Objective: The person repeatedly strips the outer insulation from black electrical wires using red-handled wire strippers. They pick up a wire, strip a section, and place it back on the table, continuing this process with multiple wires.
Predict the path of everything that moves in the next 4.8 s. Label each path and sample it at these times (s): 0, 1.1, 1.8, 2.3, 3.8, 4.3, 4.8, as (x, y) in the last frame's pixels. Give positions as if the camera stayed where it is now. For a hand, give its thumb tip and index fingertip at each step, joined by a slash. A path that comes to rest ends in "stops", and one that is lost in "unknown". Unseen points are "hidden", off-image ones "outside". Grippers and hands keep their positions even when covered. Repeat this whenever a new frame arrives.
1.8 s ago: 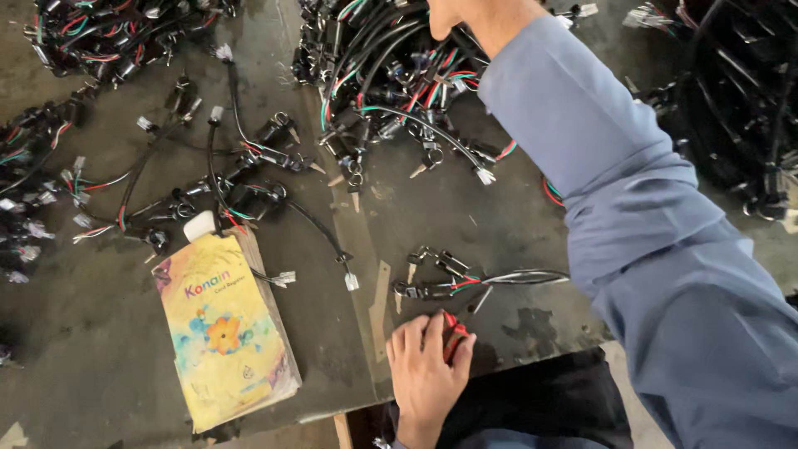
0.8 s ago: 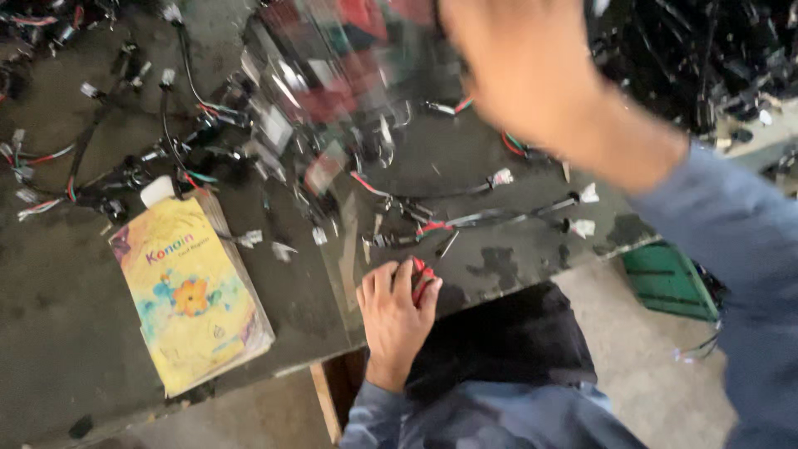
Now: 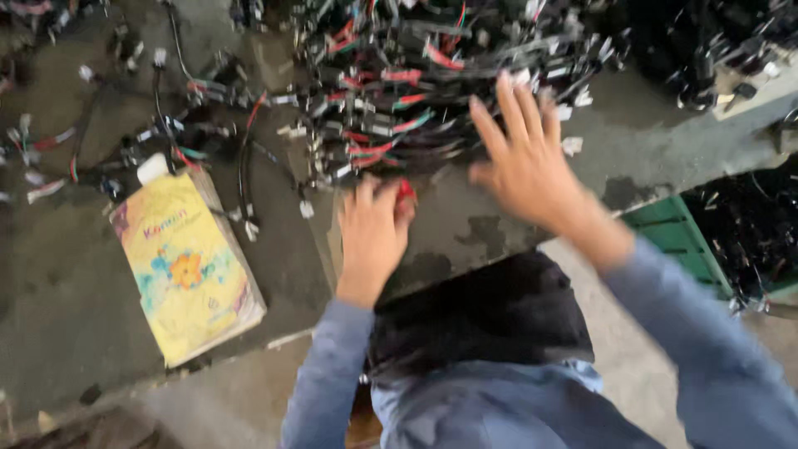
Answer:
red-handled pliers: (405, 191) (428, 224) stops
bunch of black wired key switches: (418, 112) (420, 125) (420, 125) (420, 125) (354, 105) (375, 131) (375, 131)
black cable with key switch and white connector: hidden hidden hidden (403, 187) (363, 281) (410, 283) (392, 286)
left hand: (405, 212)/(396, 185) (373, 218)/(363, 190) (430, 110)/(427, 117) (360, 221)/(361, 218) (329, 339)/(354, 323) (396, 331)/(418, 327) (394, 332)/(416, 332)
right hand: (474, 177)/(475, 109) (451, 214)/(460, 175) (433, 205)/(432, 163) (434, 187)/(434, 145) (417, 62)/(415, 43) (455, 201)/(450, 179) (409, 227)/(403, 196)

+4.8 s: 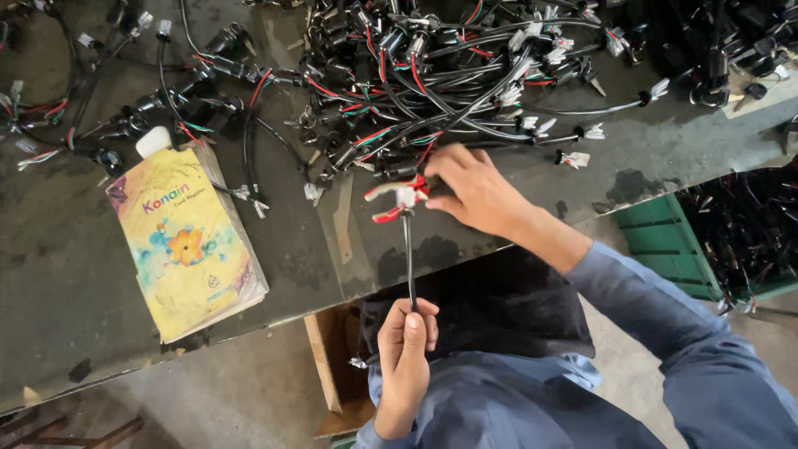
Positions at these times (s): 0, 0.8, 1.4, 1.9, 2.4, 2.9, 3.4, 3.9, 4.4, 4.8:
red-handled pliers: (411, 192) (411, 192) (411, 192) (411, 192) (411, 192) (411, 192) (411, 192) (411, 192) (411, 192) (454, 243)
black cable with key switch and white connector: (410, 264) (499, 280) (372, 273) (402, 259) (403, 247) (388, 251) (372, 292) (397, 266) (415, 279) (484, 198)
left hand: (413, 312)/(433, 312) (479, 314)/(474, 297) (391, 294)/(415, 295) (410, 279)/(430, 286) (459, 285)/(447, 261) (445, 289)/(434, 268) (476, 303)/(471, 283) (455, 289)/(458, 278) (486, 306)/(490, 295) (467, 247)/(452, 238)
right hand: (428, 203)/(425, 171) (532, 217)/(511, 239) (453, 325)/(462, 283) (458, 310)/(453, 283) (464, 301)/(460, 274) (463, 309)/(456, 278) (467, 301)/(468, 276) (464, 303)/(471, 283) (485, 304)/(479, 310) (509, 263)/(506, 243)

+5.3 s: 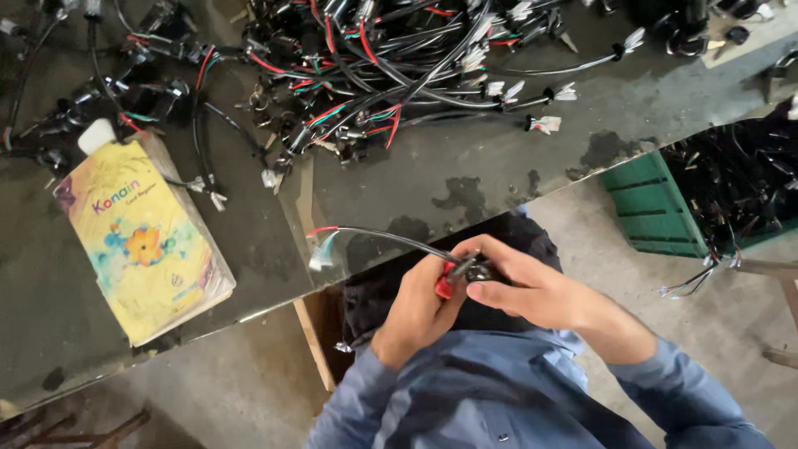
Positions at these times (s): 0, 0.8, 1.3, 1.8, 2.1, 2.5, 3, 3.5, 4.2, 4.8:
red-handled pliers: (449, 277) (430, 299) (428, 299) (412, 279) (390, 171) stops
black cable with key switch and white connector: (405, 241) (390, 236) (369, 310) (414, 105) hidden hidden hidden hidden hidden hidden
black cable with key switch and white connector: hidden hidden hidden hidden hidden (396, 75) (460, 254) (382, 245) (352, 239) (321, 257)
left hand: (465, 282)/(461, 262) (445, 307)/(430, 287) (440, 289)/(428, 277) (421, 286)/(406, 273) (388, 89)/(396, 52) (356, 96)/(349, 86) (433, 295)/(435, 289) (386, 281)/(414, 297) (416, 292)/(394, 266) (399, 290)/(371, 262)
right hand: (470, 288)/(453, 258) (453, 274)/(455, 246) (471, 340)/(471, 309) (564, 184)/(573, 158) (474, 250)/(486, 229) (453, 257)/(454, 237) (446, 264)/(438, 280) (431, 335)/(422, 311) (426, 295)/(420, 270) (418, 309)/(412, 272)

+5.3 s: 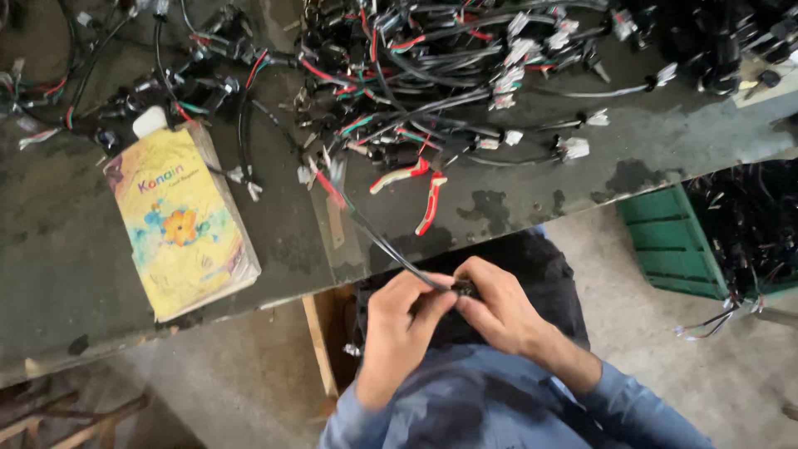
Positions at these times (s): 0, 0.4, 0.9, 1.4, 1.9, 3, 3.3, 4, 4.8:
red-handled pliers: (428, 176) (428, 176) (428, 176) (425, 239) (470, 285) (461, 298) (451, 307) (453, 300) (460, 297)
black cable with key switch and white connector: (389, 252) (389, 264) (408, 272) (482, 201) (429, 236) (430, 243) (401, 302) (426, 248) (412, 293)
left hand: (459, 298)/(453, 279) (459, 299)/(461, 284) (476, 310)/(478, 300) (436, 247)/(422, 246) (482, 293)/(474, 278) (475, 297)/(468, 278) (472, 296)/(461, 280) (465, 313)/(454, 291) (472, 294)/(466, 275)
right hand: (458, 303)/(458, 283) (461, 307)/(465, 289) (476, 309)/(480, 317) (501, 277)/(503, 254) (484, 297)/(469, 269) (481, 303)/(489, 288) (477, 344)/(481, 325) (483, 298)/(492, 285) (482, 335)/(493, 313)

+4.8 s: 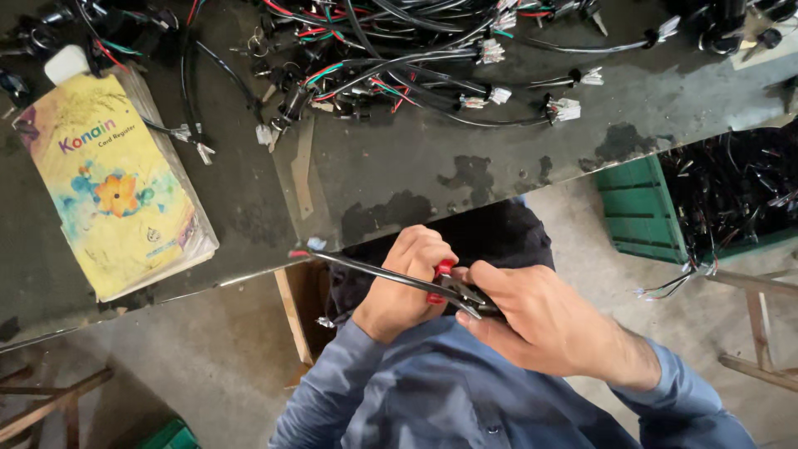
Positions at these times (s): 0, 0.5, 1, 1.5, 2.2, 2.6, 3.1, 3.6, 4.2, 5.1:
red-handled pliers: (444, 283) (435, 275) (390, 141) (390, 141) (390, 141) (390, 141) (390, 141) (390, 141) (402, 139) (431, 280)
black cable with key switch and white connector: (389, 276) (403, 216) hidden hidden hidden hidden hidden hidden hidden hidden
black cable with key switch and white connector: hidden (378, 73) (385, 52) (464, 247) (324, 267) (344, 207) (360, 199) (365, 219) (451, 150) (398, 201)
left hand: (453, 273)/(448, 256) (439, 281)/(431, 264) (359, 32)/(356, 6) (434, 270)/(442, 265) (354, 274)/(384, 281) (414, 256)/(392, 220) (426, 269)/(410, 238) (436, 279)/(440, 258) (417, 177)/(390, 136) (438, 286)/(426, 275)
right hand: (465, 322)/(478, 297) (491, 265)/(485, 245) (483, 232)/(501, 209) (506, 215)/(465, 218) (422, 292)/(425, 271) (436, 273)/(436, 247) (434, 280)/(434, 245) (445, 274)/(450, 265) (472, 237)/(475, 212) (453, 266)/(449, 238)

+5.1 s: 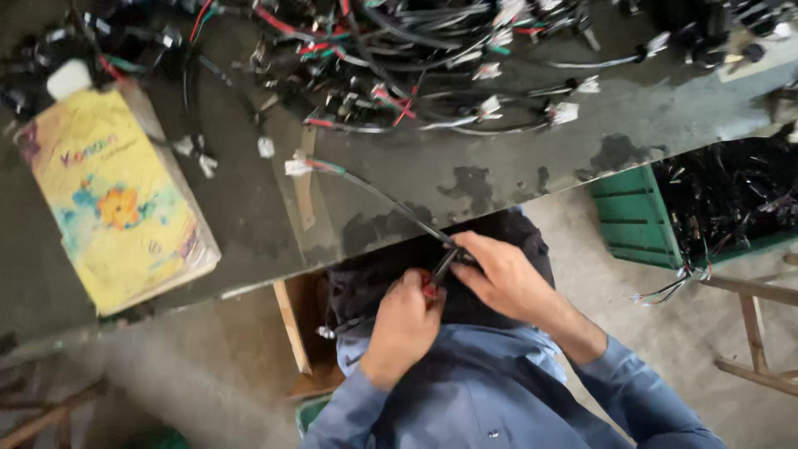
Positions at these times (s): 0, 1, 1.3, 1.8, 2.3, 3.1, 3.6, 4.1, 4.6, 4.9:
red-handled pliers: (433, 284) (442, 286) (432, 288) (395, 163) stops
black cable with key switch and white connector: (399, 207) (377, 282) (391, 227) hidden hidden hidden hidden hidden hidden hidden
black cable with key switch and white connector: (380, 128) (380, 128) (380, 128) (392, 119) (480, 255) (458, 248) (377, 223) (379, 220) (361, 255) (375, 242)
left hand: (439, 291)/(428, 280) (447, 282)/(444, 259) (441, 290)/(426, 281) (382, 122)/(369, 100) (454, 285)/(460, 290) (431, 274)/(438, 287) (403, 270)/(418, 244) (427, 280)/(413, 261) (443, 287)/(443, 265) (442, 292)/(446, 275)
right hand: (455, 270)/(450, 243) (476, 325)/(488, 302) (445, 282)/(455, 267) (504, 239)/(528, 214) (499, 227)/(467, 233) (476, 245)/(469, 234) (445, 293)/(436, 272) (443, 291)/(436, 266) (443, 291)/(449, 269) (449, 291)/(448, 288)

